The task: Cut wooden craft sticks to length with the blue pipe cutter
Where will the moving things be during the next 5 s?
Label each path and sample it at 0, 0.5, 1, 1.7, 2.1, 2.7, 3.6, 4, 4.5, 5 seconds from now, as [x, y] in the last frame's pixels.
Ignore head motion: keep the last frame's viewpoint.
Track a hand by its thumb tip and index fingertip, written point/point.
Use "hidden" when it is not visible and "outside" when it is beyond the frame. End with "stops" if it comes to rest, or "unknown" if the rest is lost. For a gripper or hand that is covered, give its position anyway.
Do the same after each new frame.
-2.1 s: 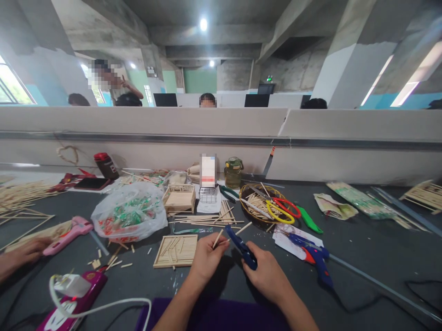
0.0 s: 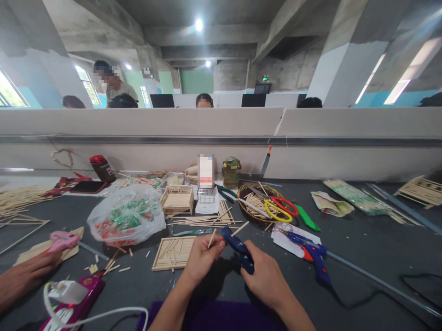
blue pipe cutter: [239, 249] [239, 251] [239, 251] [238, 257] [241, 269] stops
small bunch of wooden craft sticks: [212, 239] [211, 238] [212, 239] [203, 232] [221, 242] [228, 252] [223, 248] [220, 242] [218, 243] [217, 248]
left hand: [228, 242]/[225, 252] [228, 243]/[227, 249] [227, 244]/[219, 253] [213, 229]/[215, 234] [224, 243]/[222, 255] [231, 249]/[231, 258] [231, 246]/[228, 263] [232, 240]/[235, 252] [223, 233]/[233, 241] [218, 237]/[218, 232]
right hand: [247, 268]/[242, 257] [244, 264]/[243, 261] [247, 269]/[238, 248] [246, 272]/[237, 245] [243, 251]/[239, 235] [244, 250]/[240, 245] [248, 245]/[244, 246] [250, 247]/[241, 230] [249, 245]/[241, 230] [247, 240]/[247, 234]

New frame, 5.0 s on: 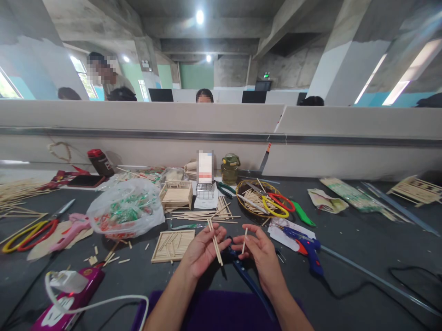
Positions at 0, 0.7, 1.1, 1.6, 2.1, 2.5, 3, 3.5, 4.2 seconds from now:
blue pipe cutter: [238, 264] [238, 264] [238, 264] [238, 264] [233, 231] [230, 233] [230, 235] [237, 234] [235, 231]
small bunch of wooden craft sticks: [215, 241] [214, 228] [211, 226] [210, 226] [203, 225] [204, 227] [205, 231] [206, 230] [206, 227]
left hand: [217, 231]/[217, 226] [220, 226]/[225, 229] [216, 225]/[220, 226] [217, 227]/[214, 232] [214, 225]/[215, 225] [215, 226]/[217, 237] [216, 231]/[219, 242] [217, 231]/[220, 239] [217, 228]/[220, 227]
right hand: [245, 234]/[245, 228] [243, 233]/[243, 235] [248, 225]/[250, 222] [239, 266]/[241, 230] [241, 243]/[234, 221] [240, 249]/[232, 225] [241, 250]/[231, 226] [243, 248]/[236, 222] [241, 247]/[234, 223]

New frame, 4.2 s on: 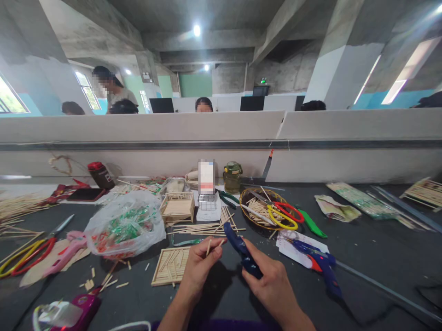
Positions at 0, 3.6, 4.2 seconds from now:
blue pipe cutter: [242, 250] [229, 293] [229, 293]
small bunch of wooden craft sticks: [211, 246] [182, 242] [188, 255]
left hand: [222, 247]/[225, 245] [193, 238]/[189, 232] [192, 234]/[189, 227]
right hand: [250, 268]/[241, 240] [190, 307]/[186, 308] [220, 229]/[217, 233]

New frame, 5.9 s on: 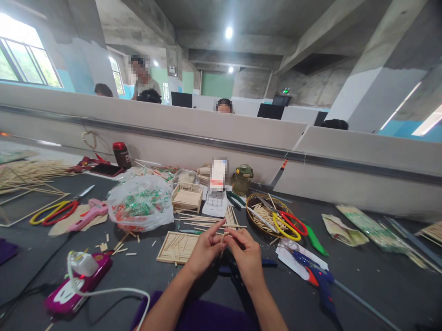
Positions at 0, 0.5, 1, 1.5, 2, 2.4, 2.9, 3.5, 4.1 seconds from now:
small bunch of wooden craft sticks: [223, 239] [223, 234] [224, 248] [226, 241] [226, 239] [226, 240] [199, 219] [195, 220] [201, 223]
left hand: [230, 246]/[227, 219] [231, 246]/[230, 224] [232, 245]/[233, 243] [232, 243]/[234, 241] [230, 245]/[235, 243] [230, 244]/[235, 244] [205, 218]/[205, 216] [201, 218]/[200, 218] [207, 221]/[207, 223]
right hand: [227, 238]/[223, 231] [223, 237]/[219, 239] [228, 231]/[227, 234] [226, 233]/[224, 237] [227, 233]/[225, 237] [228, 234]/[225, 240] [253, 228]/[248, 228] [231, 225]/[230, 229] [233, 227]/[230, 227]

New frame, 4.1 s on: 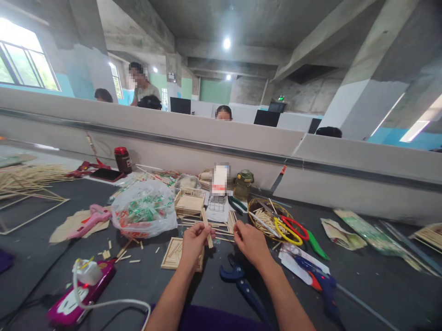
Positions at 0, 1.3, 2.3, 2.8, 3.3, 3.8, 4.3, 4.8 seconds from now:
small bunch of wooden craft sticks: [207, 228] [208, 228] [221, 242] stops
long wooden craft stick: [235, 221] [247, 236] [245, 230] [246, 239] [247, 235] [245, 229] [246, 233] [243, 226]
left hand: [213, 226]/[212, 228] [215, 227]/[214, 227] [238, 248]/[238, 259] [234, 243]/[245, 255] [237, 248]/[240, 249] [238, 251]/[238, 253] [235, 254]/[231, 259] [236, 246]/[234, 250]
right hand: [237, 232]/[234, 232] [250, 231]/[248, 235] [237, 237]/[235, 238] [249, 231]/[247, 235] [250, 230]/[249, 234] [236, 236]/[234, 244] [252, 236]/[245, 225] [238, 237]/[233, 234]

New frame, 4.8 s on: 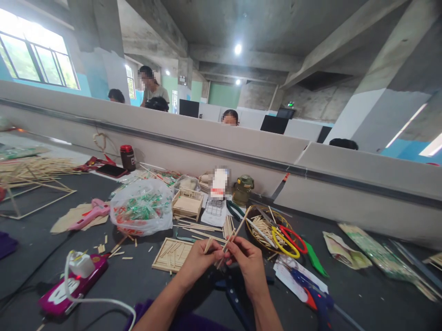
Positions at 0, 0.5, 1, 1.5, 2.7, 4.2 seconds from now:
small bunch of wooden craft sticks: [209, 246] [212, 246] [213, 246] [186, 225] [195, 241] [185, 253]
left hand: [227, 252]/[225, 257] [225, 255]/[229, 256] [224, 253]/[225, 254] [189, 228]/[193, 226] [192, 246]/[196, 240] [167, 214]/[169, 216]

